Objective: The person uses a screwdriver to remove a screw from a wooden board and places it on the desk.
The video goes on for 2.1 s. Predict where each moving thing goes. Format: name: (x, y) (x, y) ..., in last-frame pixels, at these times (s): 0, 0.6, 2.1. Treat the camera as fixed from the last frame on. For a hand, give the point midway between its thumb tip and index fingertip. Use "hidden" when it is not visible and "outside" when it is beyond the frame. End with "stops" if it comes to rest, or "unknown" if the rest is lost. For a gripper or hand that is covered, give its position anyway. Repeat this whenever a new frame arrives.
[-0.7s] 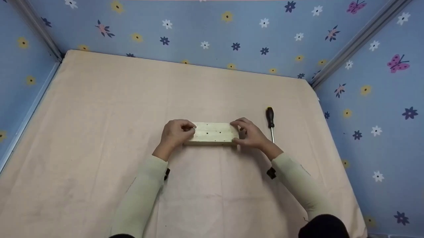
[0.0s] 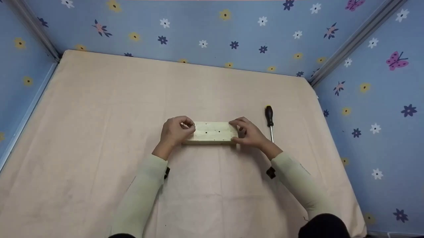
small metal screw: (189, 127) (181, 121) (157, 122)
left hand: (189, 123) (177, 119) (151, 122)

